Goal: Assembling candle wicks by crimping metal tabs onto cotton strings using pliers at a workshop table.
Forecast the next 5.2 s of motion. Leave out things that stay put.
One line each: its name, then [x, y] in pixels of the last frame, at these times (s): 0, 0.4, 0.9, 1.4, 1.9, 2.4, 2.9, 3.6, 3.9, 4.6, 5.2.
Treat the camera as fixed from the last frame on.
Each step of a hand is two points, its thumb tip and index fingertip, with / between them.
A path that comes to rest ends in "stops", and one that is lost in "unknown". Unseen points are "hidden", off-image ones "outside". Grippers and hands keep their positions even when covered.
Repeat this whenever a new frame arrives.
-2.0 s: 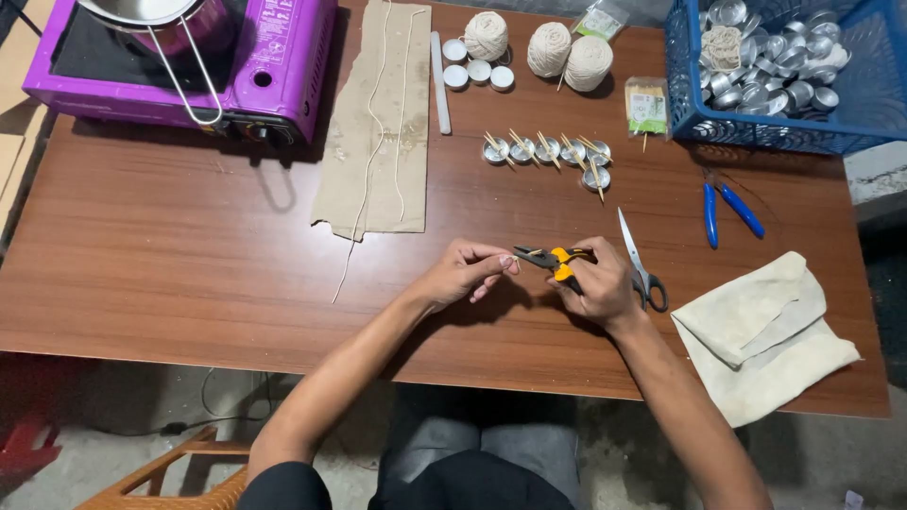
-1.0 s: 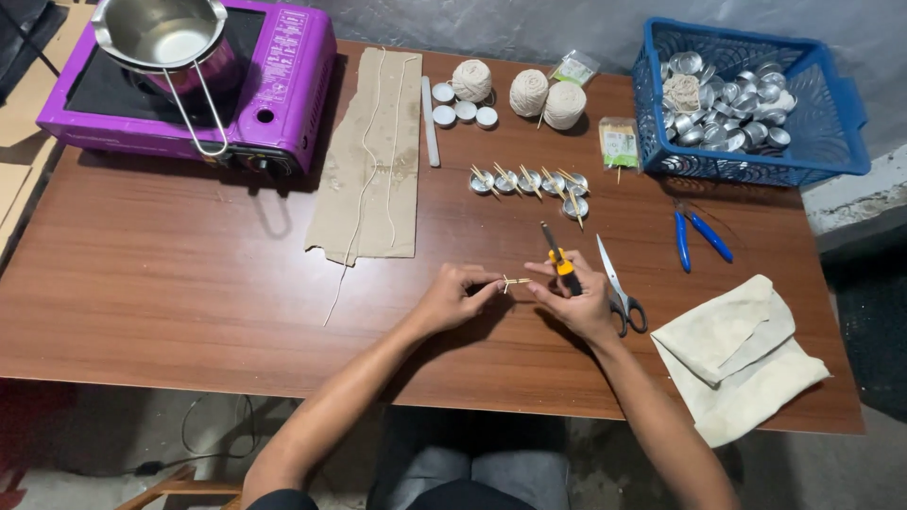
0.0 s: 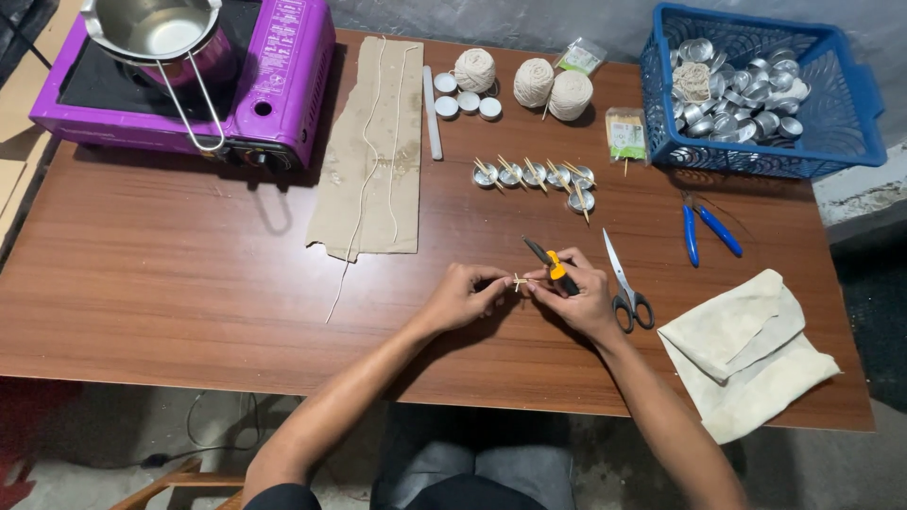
yellow and black needle-nose pliers: [556, 266] [555, 266] [555, 260] [548, 270] [546, 273] [547, 272] [549, 276] [548, 272] [546, 274] [609, 243] [651, 225]
toothpick holder with clamped wick: [519, 280] [518, 274] [499, 251] [507, 269] [509, 271] [509, 272] [511, 274] [512, 270] [512, 268] [495, 246] [506, 267]
left hand: [510, 282]/[519, 281] [510, 277]/[520, 276] [487, 255]/[497, 258] [495, 270]/[503, 275] [498, 274]/[504, 280] [497, 275]/[509, 275] [500, 279]/[510, 273] [501, 271]/[509, 286] [498, 273]/[511, 269] [479, 253]/[490, 251] [499, 269]/[506, 270]
right hand: [527, 287]/[530, 275] [524, 287]/[529, 268] [553, 276]/[559, 287] [538, 297]/[535, 278] [539, 297]/[533, 278] [538, 294]/[534, 279] [543, 298]/[548, 301] [538, 291]/[538, 286] [538, 294]/[550, 302] [595, 255]/[598, 272] [638, 235]/[650, 245]

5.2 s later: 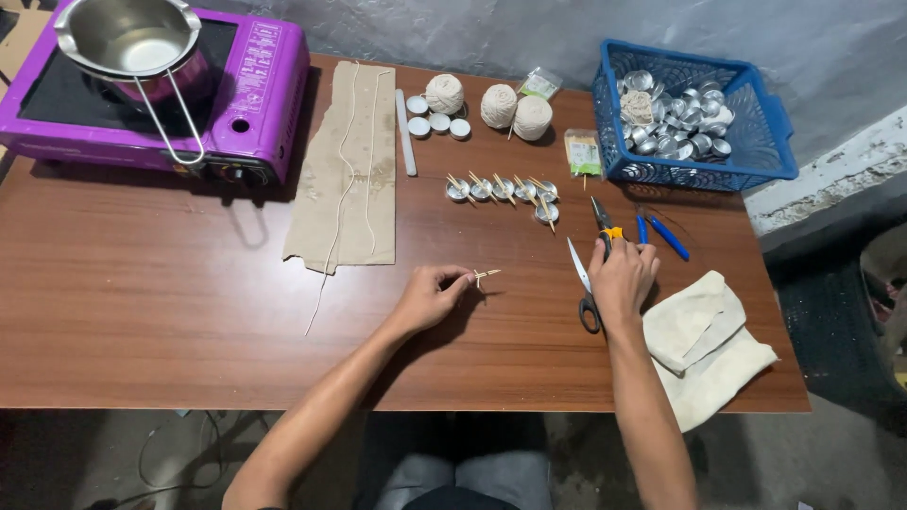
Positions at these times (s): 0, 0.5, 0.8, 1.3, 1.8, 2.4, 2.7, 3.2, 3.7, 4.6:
left hand: [475, 276]/[482, 278] [473, 277]/[481, 277] [476, 282]/[483, 282] [482, 284]/[490, 286] [483, 290]/[488, 290] [473, 296]/[483, 288] [472, 298]/[485, 292] [468, 288]/[470, 290] [470, 280]/[472, 284] [460, 271]/[470, 271]
right hand: [600, 243]/[611, 252] [592, 242]/[611, 239] [504, 283]/[504, 267] [495, 287]/[494, 283] [498, 286]/[497, 282] [498, 287]/[497, 282] [496, 285]/[493, 280] [650, 132]/[658, 143] [618, 131]/[644, 154] [534, 226]/[529, 218]

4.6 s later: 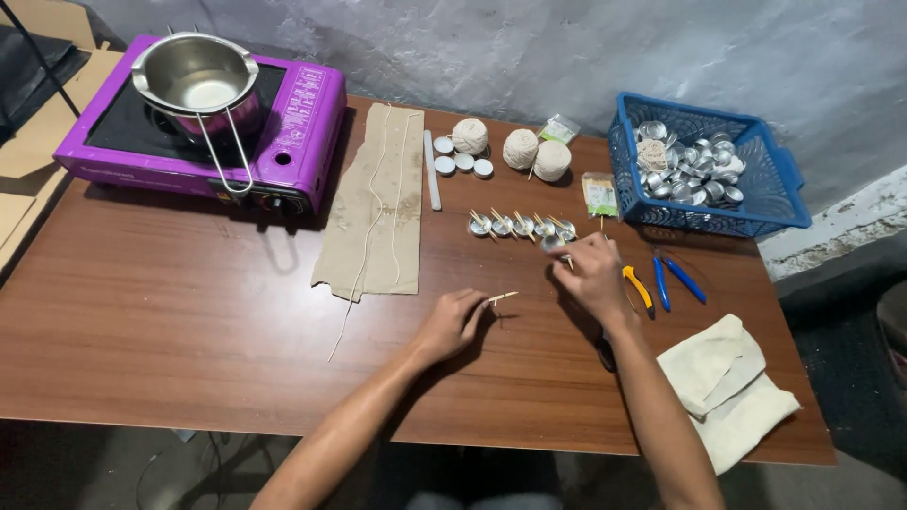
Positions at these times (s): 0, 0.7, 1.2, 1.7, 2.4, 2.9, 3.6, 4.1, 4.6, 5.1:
toothpick holder with clamped wick: [499, 297] [500, 298] [498, 303] [542, 258] [540, 245] stops
left hand: [483, 304]/[492, 304] [483, 305]/[492, 306] [486, 306]/[492, 307] [487, 300]/[495, 291] [487, 306]/[493, 303] [486, 306]/[492, 305] [488, 306]/[494, 304] [489, 303]/[493, 300] [421, 273]/[410, 259] [399, 281]/[397, 282]
right hand: [556, 263]/[551, 255] [547, 267]/[541, 258] [512, 303]/[509, 299] [556, 267]/[556, 263] [556, 259]/[559, 255] [556, 261]/[559, 259] [556, 263]/[559, 259] [556, 261]/[560, 256] [611, 291]/[619, 289] [616, 332]/[632, 328]

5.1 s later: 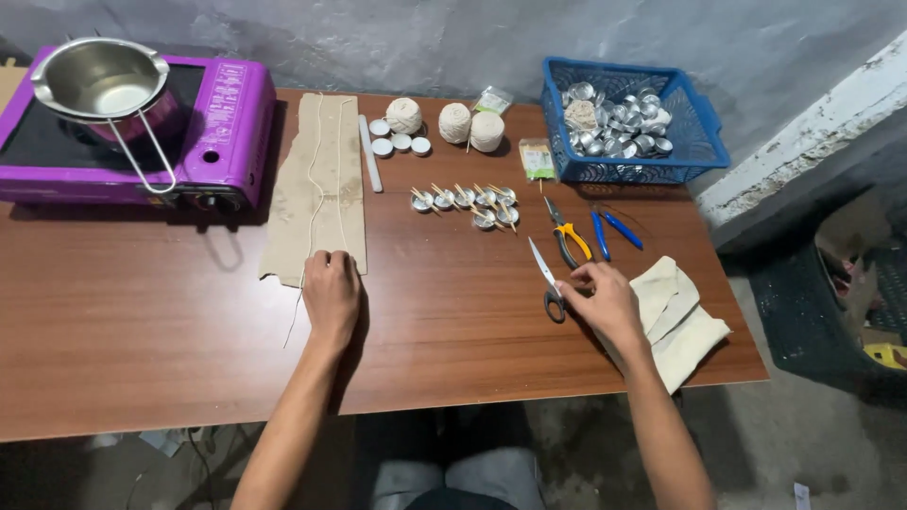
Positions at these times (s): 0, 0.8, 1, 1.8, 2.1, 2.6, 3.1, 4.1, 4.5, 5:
black-handled scissors: [551, 283] [537, 293] [516, 297] [361, 277] [363, 270] [362, 270] [363, 270] [568, 292] [559, 274] [557, 279]
short piece of cotton wick: hidden hidden hidden hidden hidden hidden [334, 267] [442, 280] [461, 274] [458, 264]
left hand: [346, 265]/[344, 266] [332, 274]/[331, 278] [338, 279]/[327, 275] [327, 278]/[329, 281] [329, 275]/[329, 278] [330, 276]/[331, 278] [329, 278]/[329, 280] [428, 283]/[434, 274] [448, 279]/[450, 264] [449, 269]/[452, 249]
right hand: [557, 286]/[572, 280] [568, 306]/[583, 316] [558, 310]/[554, 307] [404, 283]/[418, 291] [400, 281]/[415, 289] [396, 285]/[409, 289] [398, 286]/[412, 288] [572, 312]/[591, 308] [553, 282]/[564, 277] [463, 265]/[463, 262]

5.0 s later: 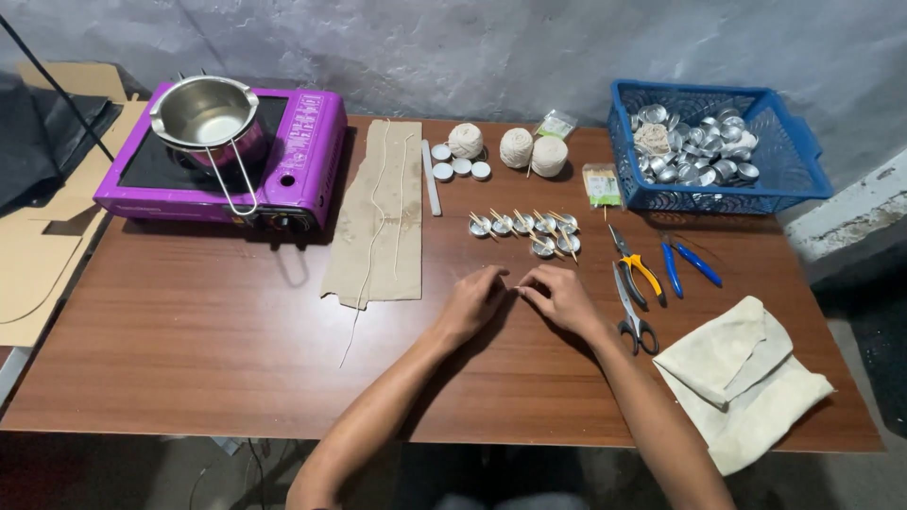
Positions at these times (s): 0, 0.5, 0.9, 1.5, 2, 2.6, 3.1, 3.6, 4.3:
pair of wooden toothpicks: hidden hidden hidden hidden hidden hidden hidden [607, 208] [522, 292]
right hand: [520, 289]/[520, 286] [526, 287]/[525, 283] [525, 287]/[522, 284] [602, 245]/[597, 239] [607, 212]/[601, 206] [597, 201]/[601, 200] [601, 198]/[604, 199] [609, 218]/[616, 220] [529, 311]/[532, 304]

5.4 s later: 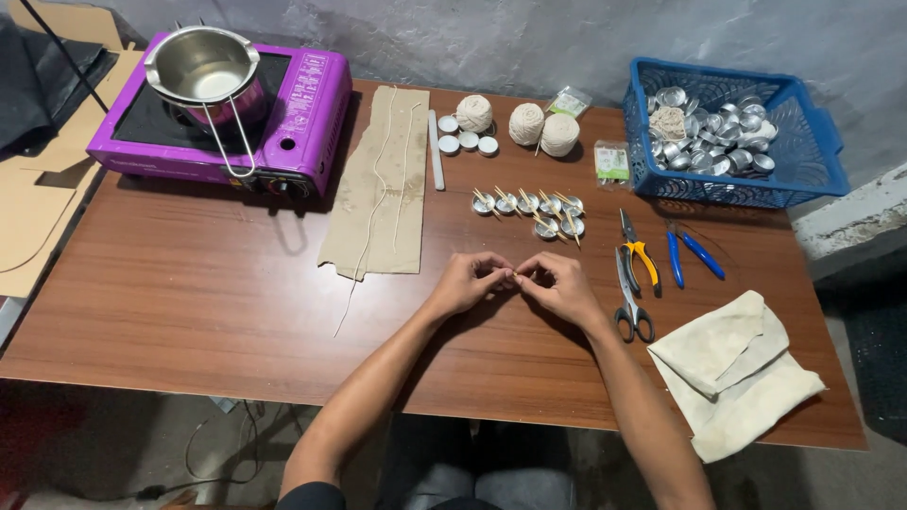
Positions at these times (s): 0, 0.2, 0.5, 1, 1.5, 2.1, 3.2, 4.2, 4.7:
left hand: [510, 273]/[515, 267] [512, 275]/[517, 269] [514, 279]/[518, 273] [509, 268]/[512, 264] [504, 264]/[508, 258] [500, 259]/[503, 252] [504, 266]/[508, 261] stops
right hand: [519, 280]/[518, 275] [518, 280]/[519, 277] [518, 280]/[517, 278] [534, 259]/[529, 261] [606, 298]/[605, 293] [622, 283]/[626, 268] [531, 271]/[523, 262] stops

